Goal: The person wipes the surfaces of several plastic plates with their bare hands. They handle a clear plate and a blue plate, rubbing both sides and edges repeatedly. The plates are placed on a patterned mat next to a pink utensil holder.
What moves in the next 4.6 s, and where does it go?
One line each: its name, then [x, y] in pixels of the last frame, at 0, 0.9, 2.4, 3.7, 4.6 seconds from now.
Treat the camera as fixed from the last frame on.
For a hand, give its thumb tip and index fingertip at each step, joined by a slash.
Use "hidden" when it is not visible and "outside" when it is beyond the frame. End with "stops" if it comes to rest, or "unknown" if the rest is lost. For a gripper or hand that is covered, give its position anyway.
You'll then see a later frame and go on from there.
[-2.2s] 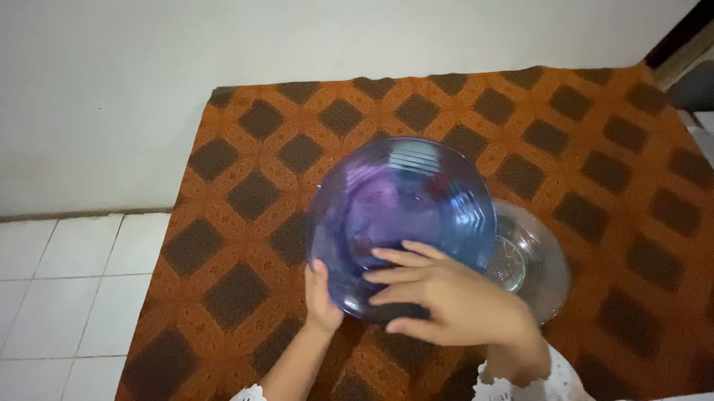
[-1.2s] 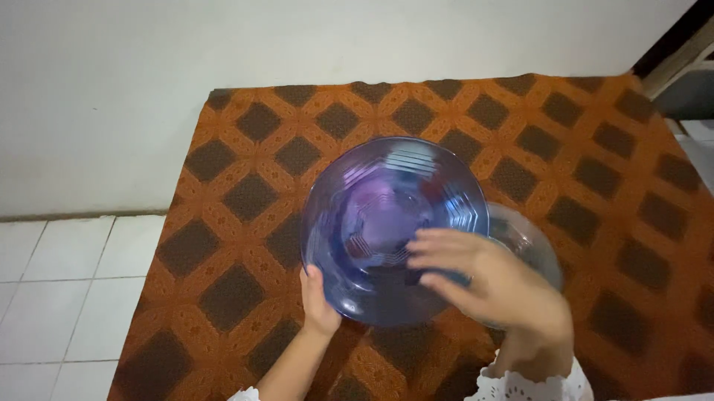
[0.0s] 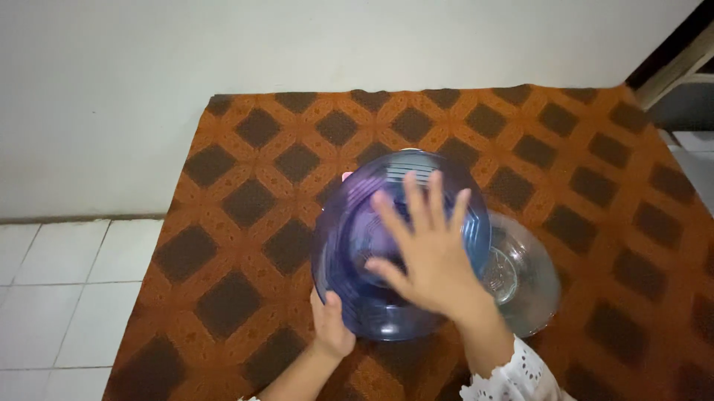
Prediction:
blue translucent plate: [400, 245] [342, 285] [411, 259] [383, 246] [376, 245]
left hand: [333, 293]/[344, 257] [280, 257]/[298, 210] [355, 288]/[361, 317] [305, 265]/[341, 270] [300, 270]/[331, 252]
right hand: [368, 260]/[383, 194] [420, 331]/[425, 294] [346, 319]/[335, 250] [406, 222]/[407, 172] [338, 312]/[325, 261]

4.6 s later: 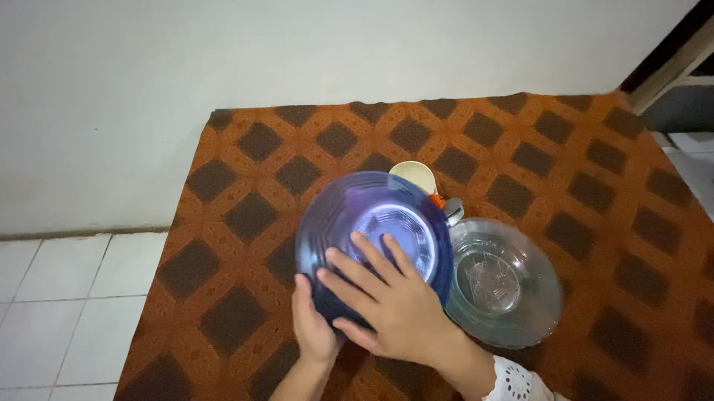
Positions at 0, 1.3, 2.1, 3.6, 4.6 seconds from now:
blue translucent plate: [374, 254] [396, 274] [383, 273] [341, 250] [384, 274]
left hand: [298, 280]/[329, 262] [330, 304]/[358, 304] [296, 280]/[351, 293] [255, 265]/[285, 239] [302, 286]/[346, 284]
right hand: [336, 323]/[322, 272] [345, 324]/[322, 283] [405, 249]/[403, 196] [373, 262]/[378, 203] [401, 252]/[402, 200]

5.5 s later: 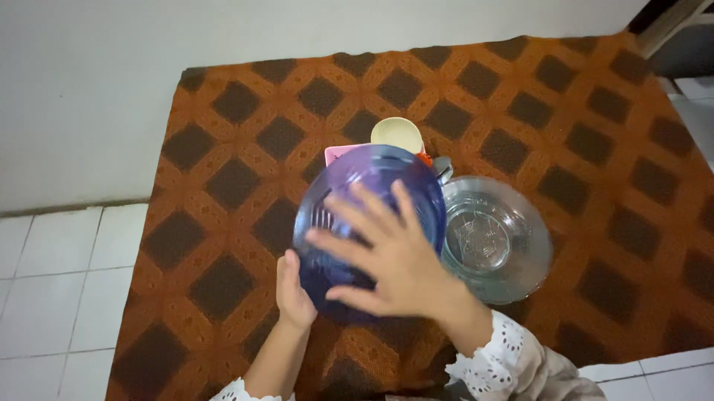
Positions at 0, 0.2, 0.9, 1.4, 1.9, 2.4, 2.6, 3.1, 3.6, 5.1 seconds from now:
blue translucent plate: [369, 232] [369, 238] [410, 202] [368, 251] [371, 235] [383, 233] [389, 240] [370, 227] [395, 241] [382, 224]
left hand: [287, 260]/[313, 261] [280, 252]/[325, 238] [295, 200]/[319, 213] [240, 225]/[315, 177] [273, 244]/[296, 217] [321, 268]/[306, 197] [321, 272]/[318, 197] [298, 265]/[283, 194] [331, 275]/[321, 206] [312, 258]/[299, 191]
right hand: [327, 290]/[312, 234] [392, 217]/[395, 154] [505, 207]/[500, 219] [438, 314]/[409, 299] [443, 293]/[409, 242] [395, 225]/[394, 167] [354, 269]/[336, 216] [419, 275]/[401, 252] [356, 276]/[335, 224] [433, 254]/[423, 248]

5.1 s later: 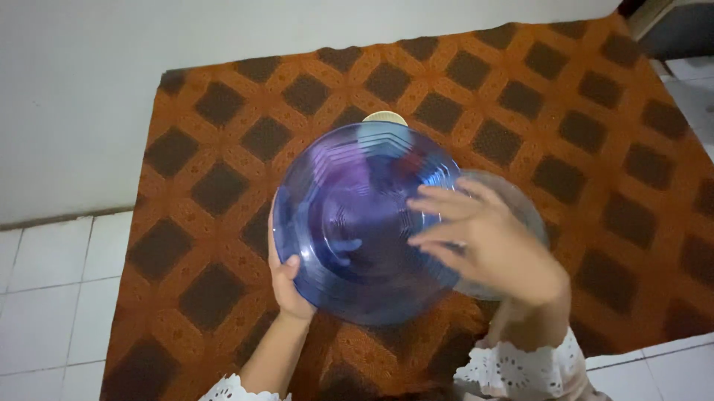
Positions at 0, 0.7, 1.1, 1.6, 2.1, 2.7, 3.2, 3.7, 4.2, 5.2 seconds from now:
blue translucent plate: [371, 223] [445, 256] [459, 248] [467, 233] [473, 218] [456, 234] [405, 262] [372, 264] [394, 215] [369, 222]
clear plate: [483, 235] [483, 235] [483, 235] [483, 235] hidden hidden [409, 266] [382, 279] [387, 291] [387, 291]
left hand: [300, 261]/[285, 192] [377, 269]/[376, 215] [398, 261]/[395, 210] [408, 238]/[402, 197] [426, 240]/[406, 200] [403, 246]/[390, 204] [348, 264]/[343, 218] [303, 274]/[302, 228] [333, 237]/[349, 212] [299, 237]/[327, 217]
right hand: [425, 252]/[414, 246] [458, 220]/[449, 194] [504, 217]/[497, 180] [489, 226]/[480, 184] [483, 184]/[485, 150] [476, 186]/[474, 168] [458, 214]/[452, 210] [433, 221]/[428, 212] [349, 245]/[346, 181] [383, 248]/[373, 195]

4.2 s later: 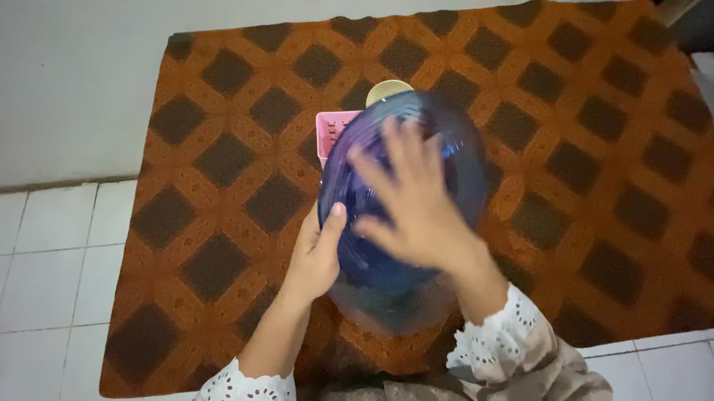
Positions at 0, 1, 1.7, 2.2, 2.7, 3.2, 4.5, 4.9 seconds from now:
blue translucent plate: [402, 192] [376, 198] [368, 200] [369, 200] [386, 214] [369, 189] [380, 209] [354, 191]
left hand: [339, 211]/[356, 187] [304, 210]/[333, 192] [292, 218]/[321, 196] [290, 213]/[314, 191] [284, 217]/[278, 171] [278, 210]/[298, 225] [302, 244]/[319, 232] [259, 222]/[310, 218]
right hand: [355, 219]/[354, 153] [389, 225]/[381, 170] [382, 218]/[388, 159] [380, 289]/[332, 251] [477, 258]/[471, 265] [448, 147]/[448, 105] [333, 272]/[314, 223] [380, 188]/[384, 131]

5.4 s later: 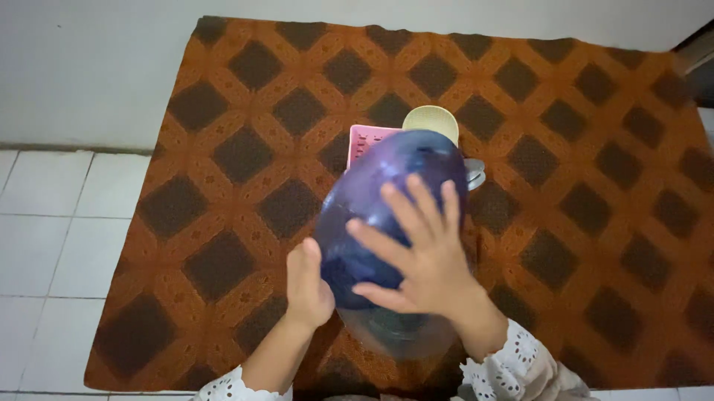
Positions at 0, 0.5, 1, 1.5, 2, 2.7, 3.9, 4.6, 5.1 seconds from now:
blue translucent plate: [390, 221] [362, 200] [402, 231] [392, 215] [381, 249] [395, 231] [368, 223] [379, 239] [391, 242]
left hand: [311, 244]/[349, 228] [262, 222]/[294, 203] [324, 247]/[337, 259] [260, 225]/[298, 204] [257, 207]/[321, 177] [341, 284]/[344, 221] [290, 257]/[312, 232] [306, 265]/[328, 229] [330, 275]/[336, 224]
right hand: [353, 288]/[349, 227] [379, 238]/[389, 174] [376, 260]/[389, 189] [498, 212]/[490, 179] [446, 316]/[430, 311] [353, 271]/[363, 196] [407, 280]/[389, 260] [397, 314]/[372, 290] [359, 270]/[358, 205]

